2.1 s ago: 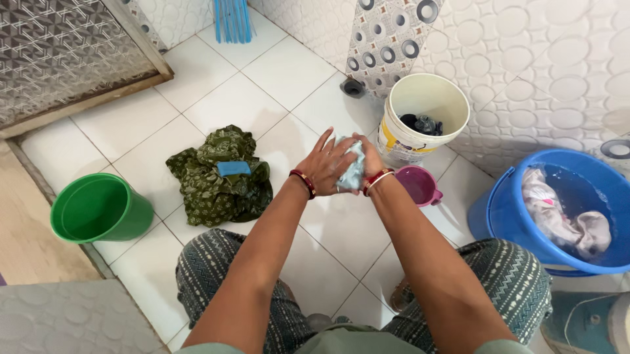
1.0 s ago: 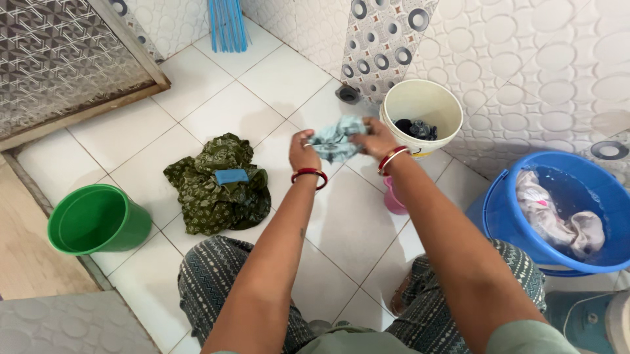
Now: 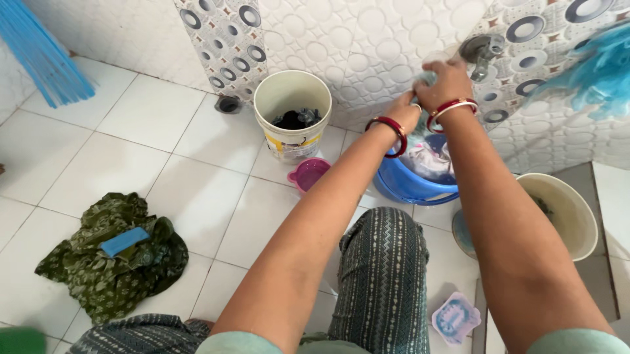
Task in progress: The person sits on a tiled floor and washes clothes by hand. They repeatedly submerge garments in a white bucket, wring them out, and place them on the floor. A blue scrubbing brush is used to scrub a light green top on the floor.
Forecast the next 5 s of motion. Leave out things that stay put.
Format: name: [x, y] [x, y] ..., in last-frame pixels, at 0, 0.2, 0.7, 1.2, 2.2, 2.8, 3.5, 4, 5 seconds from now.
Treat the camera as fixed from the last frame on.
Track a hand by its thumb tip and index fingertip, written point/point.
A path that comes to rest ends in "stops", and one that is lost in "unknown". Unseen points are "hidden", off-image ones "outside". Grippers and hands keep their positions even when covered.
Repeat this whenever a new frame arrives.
light blue cloth: [424, 98] [454, 146] stops
white bucket: [292, 114] [292, 114] [304, 105] [310, 96] [331, 112] [337, 116] [335, 115] [337, 119] [248, 198]
blue and white striped garment: [307, 117] [307, 117] [307, 117] [308, 124] [317, 130] [318, 133] [311, 128] [311, 128] [234, 208]
left hand: [416, 106]/[418, 90] [397, 126]/[395, 116] [309, 144]/[305, 130] [303, 143]/[299, 136] [325, 146]/[326, 145] [328, 142]/[327, 144] [324, 136]/[326, 140] [324, 139]/[326, 144] [261, 227]/[261, 231]
right hand: [417, 83]/[426, 65] [407, 108]/[415, 101] [329, 144]/[326, 129] [330, 140]/[329, 142] [326, 142]/[327, 129] [338, 137]/[340, 132] [321, 136]/[316, 130] [321, 135]/[321, 128] [250, 218]/[249, 213]

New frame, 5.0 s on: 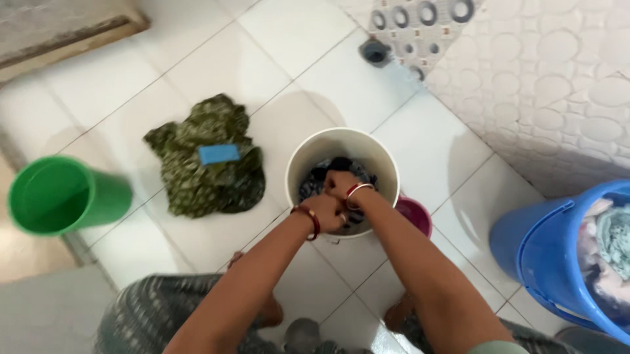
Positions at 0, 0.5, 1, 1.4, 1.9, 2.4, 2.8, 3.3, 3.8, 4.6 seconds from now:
white bucket: [343, 183] [344, 192] [343, 212] stops
blue and white striped garment: [320, 182] [344, 199] [350, 169] [351, 166] [356, 167] [379, 157] [345, 184] [354, 182] [363, 179] [349, 175]
left hand: [343, 220]/[339, 221] [318, 203]/[323, 174] [319, 160]/[315, 149] [341, 118]/[343, 108] [364, 167]/[329, 120] [333, 172]/[321, 143] [347, 179]/[345, 128] [332, 129]/[328, 112] [310, 163]/[341, 126] [321, 189]/[330, 171]
right hand: [328, 194]/[328, 189] [337, 179]/[339, 170] [419, 116]/[423, 112] [374, 145]/[380, 127] [365, 154]/[376, 109] [447, 149]/[457, 119] [394, 167]/[391, 155] [362, 165]/[345, 155] [357, 183]/[353, 170] [351, 205]/[359, 184]

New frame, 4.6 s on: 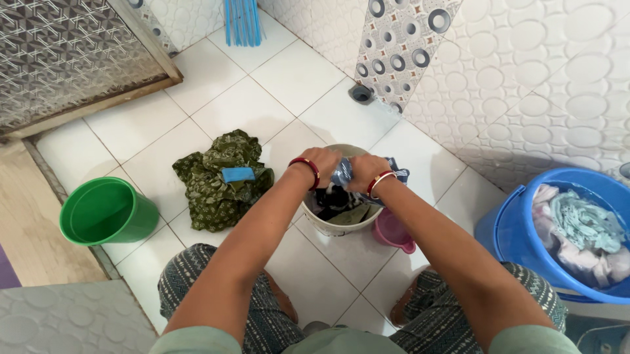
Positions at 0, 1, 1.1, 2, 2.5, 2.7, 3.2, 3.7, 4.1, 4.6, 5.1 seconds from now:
blue and white striped garment: [346, 171] [357, 152] [361, 150] [343, 128] [345, 135] [346, 136] [303, 129] [276, 142] stops
black garment with white trim: [333, 198] [333, 198] [333, 198] [333, 198] [333, 198] [333, 198] [333, 198] [333, 198] [340, 181] [332, 182] [332, 183]
left hand: [325, 175]/[331, 162] [355, 159]/[357, 166] [341, 153]/[351, 158] [348, 130]/[321, 121] [352, 137]/[327, 122] [356, 143]/[324, 124] [317, 125]/[290, 135] [315, 140]/[314, 140] [335, 176]/[338, 177] [328, 191]/[326, 193] [326, 192]/[326, 196]
right hand: [349, 188]/[354, 172] [358, 151]/[364, 131] [358, 154]/[359, 136] [336, 154]/[346, 145] [351, 154]/[354, 160] [352, 152]/[351, 163] [326, 151]/[343, 144] [339, 148]/[336, 149] [350, 179]/[347, 181] [329, 197]/[338, 180] [329, 200]/[330, 183]

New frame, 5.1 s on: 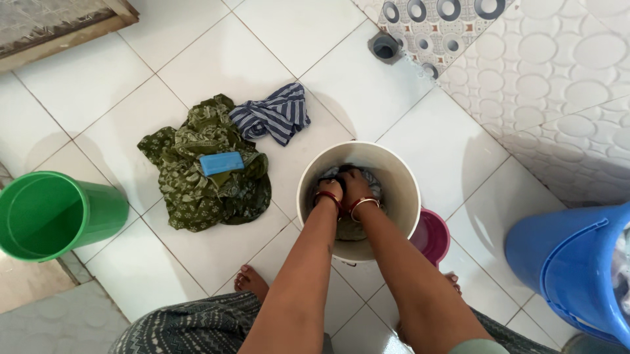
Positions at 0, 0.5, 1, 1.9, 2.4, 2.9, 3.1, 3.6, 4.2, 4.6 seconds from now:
black garment with white trim: [342, 181] [343, 193] [345, 214] [376, 201] [380, 204] [379, 213] [381, 223] [378, 172] [408, 188] [402, 241]
left hand: [333, 180]/[332, 182] [338, 181]/[338, 183] [336, 184]/[338, 191] [343, 167]/[333, 146] [326, 153]/[315, 137] [402, 172]/[391, 150] [393, 193]/[343, 128] [357, 177]/[355, 161] [379, 188]/[380, 150] [380, 252]/[459, 275]
right hand: [336, 198]/[338, 174] [337, 201]/[339, 183] [350, 231]/[343, 219] [421, 196]/[425, 191] [452, 177]/[442, 160] [376, 195]/[392, 175] [388, 201]/[386, 180] [440, 180]/[423, 163] [394, 235]/[395, 225] [388, 282]/[376, 273]

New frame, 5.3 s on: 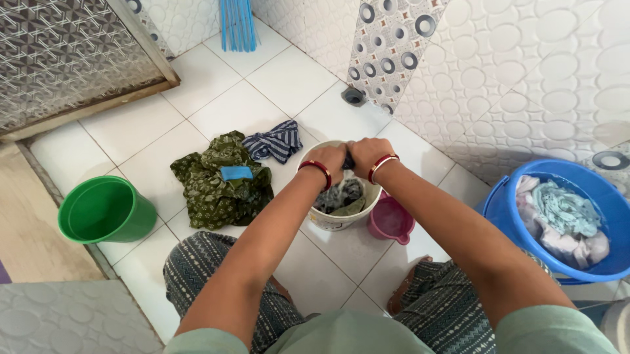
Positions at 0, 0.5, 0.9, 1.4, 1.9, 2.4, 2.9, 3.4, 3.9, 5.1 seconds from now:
black garment with white trim: [348, 159] [347, 157] [345, 153] [277, 140] [276, 156] stops
light green top: [349, 207] [349, 207] [349, 207] [349, 207] [343, 207] [342, 210] [341, 219] [339, 208] [347, 166] hidden
left hand: [335, 169]/[339, 154] [348, 171]/[349, 165] [352, 168]/[350, 171] [303, 140]/[301, 136] [337, 189]/[338, 189] [341, 205]/[337, 204] [338, 195]/[341, 194] [335, 181]/[336, 179] [306, 156]/[316, 165] [342, 141]/[339, 134]
right hand: [356, 166]/[354, 154] [349, 147]/[347, 145] [351, 144]/[342, 136] [346, 167]/[340, 151] [353, 198]/[349, 198] [347, 211]/[346, 210] [341, 210]/[342, 205] [342, 206]/[345, 200] [369, 147]/[355, 144] [360, 172]/[360, 160]

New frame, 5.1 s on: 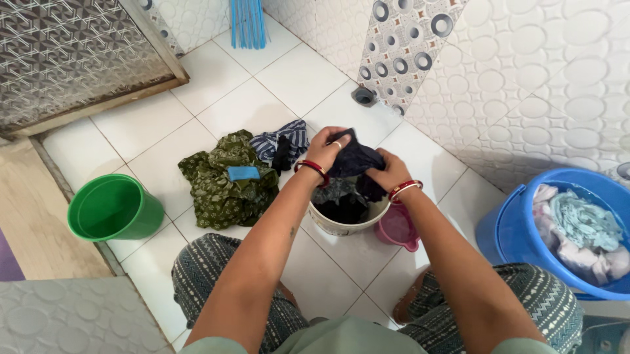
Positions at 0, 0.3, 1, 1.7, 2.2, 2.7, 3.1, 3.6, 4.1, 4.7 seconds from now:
dark navy garment: [356, 162] [362, 157] [370, 151] [357, 176] [352, 169] [361, 156] [348, 153] [273, 146] stops
left hand: [349, 139]/[347, 132] [356, 174]/[356, 139] [355, 152]/[357, 124] [349, 168]/[354, 163] [347, 179]/[348, 171] [347, 154]/[338, 156] [325, 150]/[323, 137] [311, 145]/[316, 138] [339, 181]/[335, 185] [337, 199]/[325, 195]
right hand: [366, 171]/[367, 159] [360, 163]/[361, 145] [363, 160]/[359, 160] [351, 191]/[358, 184] [360, 170]/[356, 159] [360, 170]/[367, 145] [360, 137]/[356, 143] [342, 152]/[342, 154] [345, 185]/[345, 182] [341, 206]/[337, 198]

